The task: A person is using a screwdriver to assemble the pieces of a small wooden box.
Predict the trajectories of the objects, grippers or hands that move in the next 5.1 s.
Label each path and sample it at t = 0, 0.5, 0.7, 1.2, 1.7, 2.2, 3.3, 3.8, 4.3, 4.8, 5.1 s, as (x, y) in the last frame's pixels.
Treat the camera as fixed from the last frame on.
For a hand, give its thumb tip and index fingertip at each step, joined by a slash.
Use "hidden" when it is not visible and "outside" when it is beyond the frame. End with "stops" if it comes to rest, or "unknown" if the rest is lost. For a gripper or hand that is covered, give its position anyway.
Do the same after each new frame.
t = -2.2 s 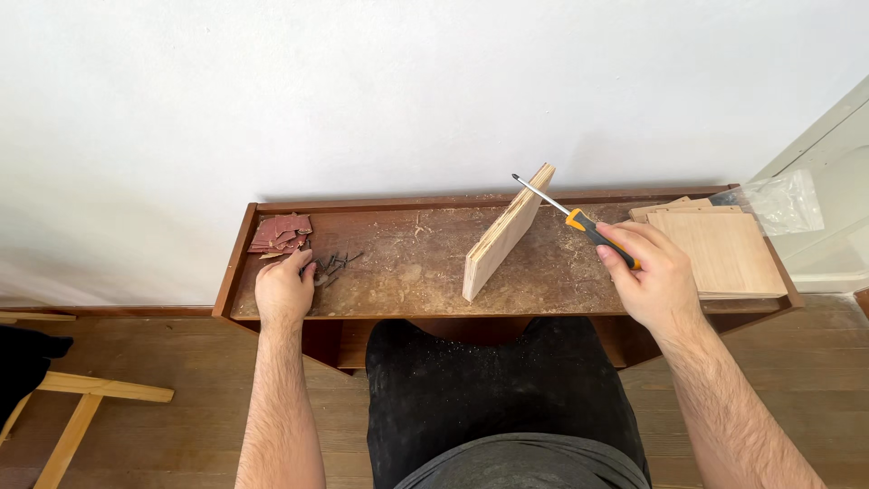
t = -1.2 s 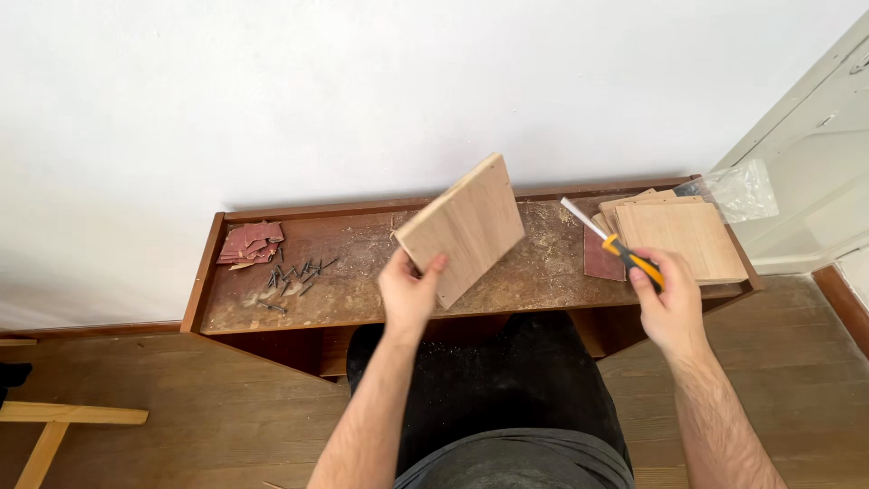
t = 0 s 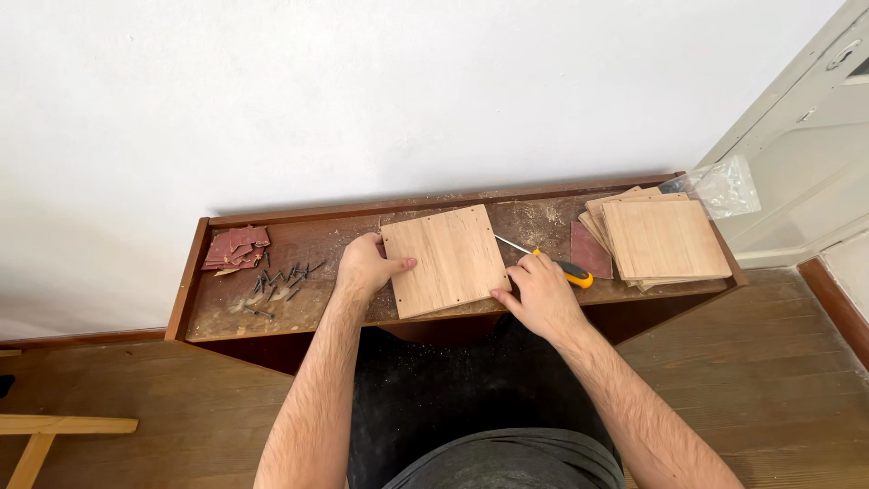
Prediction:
left hand: (416, 267)/(390, 243) (413, 261)/(388, 237) (406, 287)/(390, 268) (432, 250)/(457, 235) (501, 318)/(501, 254) (409, 274)/(393, 256) (417, 283)/(401, 265) (415, 281)/(399, 264) (421, 292)/(404, 264) stops
right hand: (497, 295)/(510, 275) (498, 298)/(510, 282) (515, 329)/(523, 314) (438, 345)/(432, 278) (555, 235)/(471, 220) (549, 300)/(549, 292) (556, 281)/(562, 270) (554, 282)/(562, 271) (557, 280)/(565, 269) (540, 265)/(550, 254) (510, 275)/(514, 267)

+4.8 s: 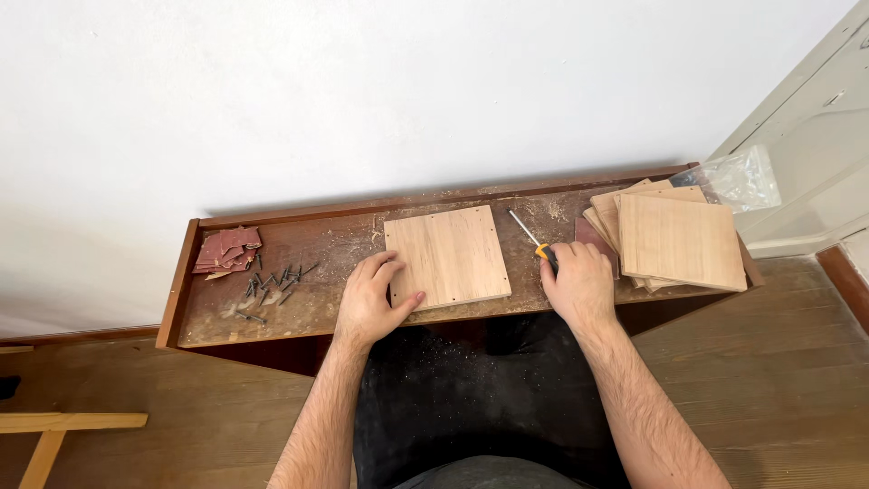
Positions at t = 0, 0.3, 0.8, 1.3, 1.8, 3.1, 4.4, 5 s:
right hand: (543, 264)/(553, 253) (510, 277)/(514, 267) (494, 295)/(503, 281) (497, 299)/(507, 282) (496, 305)/(505, 281) stops

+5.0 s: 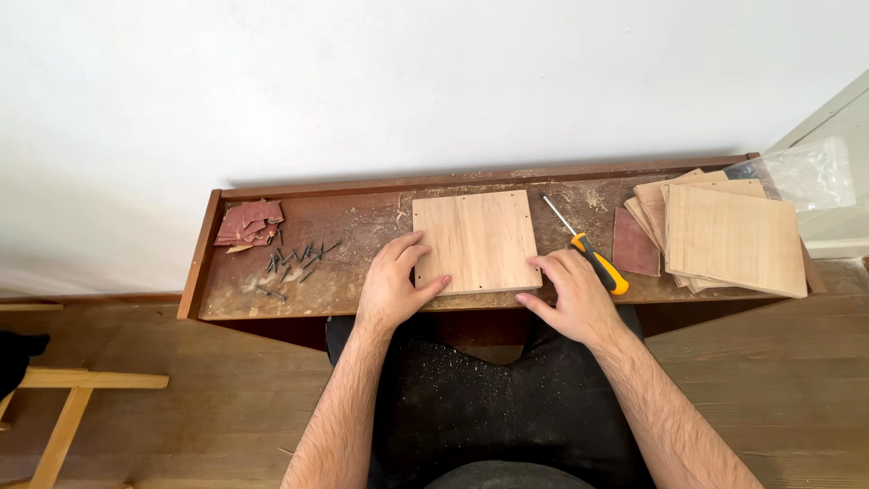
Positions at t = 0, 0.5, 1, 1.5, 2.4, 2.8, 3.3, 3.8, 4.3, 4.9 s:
left hand: (445, 281)/(429, 252) (444, 282)/(429, 252) (444, 282)/(429, 252) (443, 282)/(429, 253) (442, 276)/(424, 249) (461, 284)/(433, 243) (322, 254)/(323, 245) (321, 253)/(318, 250) (314, 232)/(311, 231) (479, 255)/(472, 241)
right hand: (522, 295)/(531, 263) (524, 294)/(534, 266) (522, 297)/(533, 272) (523, 297)/(534, 273) (524, 285)/(536, 269) (524, 281)/(542, 252) (529, 296)/(529, 279) (540, 296)/(540, 290) (546, 291)/(546, 287) (483, 246)/(478, 239)

